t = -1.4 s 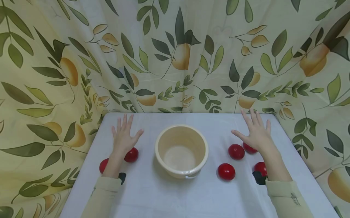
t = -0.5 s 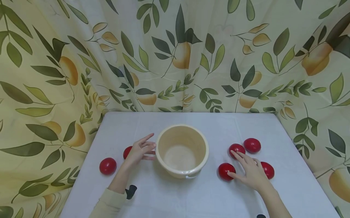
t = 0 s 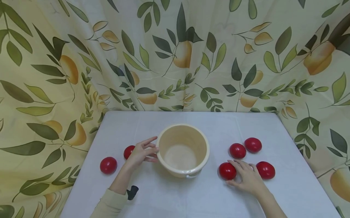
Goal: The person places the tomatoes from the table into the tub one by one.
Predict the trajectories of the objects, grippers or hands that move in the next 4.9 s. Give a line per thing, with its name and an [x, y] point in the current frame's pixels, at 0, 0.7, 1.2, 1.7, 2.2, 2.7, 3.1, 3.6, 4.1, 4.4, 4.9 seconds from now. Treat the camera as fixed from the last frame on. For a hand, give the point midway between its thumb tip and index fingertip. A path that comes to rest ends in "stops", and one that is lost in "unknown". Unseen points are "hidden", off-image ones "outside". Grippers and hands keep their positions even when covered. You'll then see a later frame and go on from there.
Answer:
red tomato: [227, 171] [227, 170] [226, 164] [216, 137] [180, 139] [172, 147] [171, 149] [173, 149] [176, 148] stops
right hand: [233, 171] [232, 171] [232, 165] [221, 139] [185, 140] [176, 148] [176, 149] [178, 150] [180, 147] [183, 146] [194, 130]

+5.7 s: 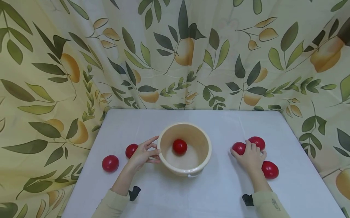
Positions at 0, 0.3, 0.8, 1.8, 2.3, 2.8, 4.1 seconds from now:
red tomato: [240, 149] [240, 149] [240, 150] [210, 126] [179, 140] [170, 152] [175, 159]
right hand: [245, 147] [246, 151] [246, 152] [216, 127] [185, 140] [176, 153] [178, 144]

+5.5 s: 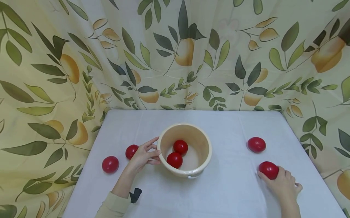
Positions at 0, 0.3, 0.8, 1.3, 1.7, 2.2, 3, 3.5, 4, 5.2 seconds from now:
red tomato: [269, 170] [268, 170] [258, 145] [217, 133] [190, 144] [185, 153] [189, 161] stops
red tomato: [256, 145] [256, 145] [256, 145] [256, 145] [256, 145] [256, 145] [256, 145] [256, 145] [256, 145] [249, 138]
right hand: [275, 170] [274, 171] [264, 146] [222, 134] [194, 146] [192, 155] [193, 159] [201, 128] [252, 131] [254, 139]

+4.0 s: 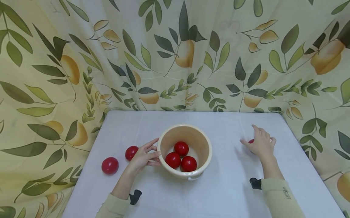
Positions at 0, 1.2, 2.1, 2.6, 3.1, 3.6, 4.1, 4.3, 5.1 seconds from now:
red tomato: [252, 143] [249, 140] [188, 134] [182, 147] [191, 150] stops
right hand: [252, 133] [254, 140] [193, 136] [187, 148] [197, 149] [197, 132] [216, 141] [214, 146] [215, 147]

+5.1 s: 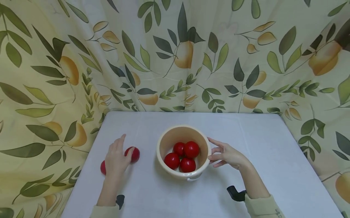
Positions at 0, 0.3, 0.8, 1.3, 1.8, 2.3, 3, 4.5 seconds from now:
red tomato: [104, 168] [104, 168] [104, 168] [110, 166] [110, 162] [131, 139] [176, 146] [183, 164]
left hand: [136, 142] [119, 155] [115, 166] [117, 166] [118, 162] [138, 139] [184, 146] [189, 162]

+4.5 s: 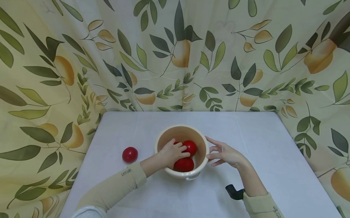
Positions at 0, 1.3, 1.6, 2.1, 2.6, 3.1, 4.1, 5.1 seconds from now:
red tomato: [130, 155] [130, 155] [130, 154] [130, 154] [132, 148] [144, 129] [175, 146] [175, 148]
left hand: [187, 162] [137, 151] [137, 154] [137, 154] [139, 148] [150, 129] [182, 147] [178, 145]

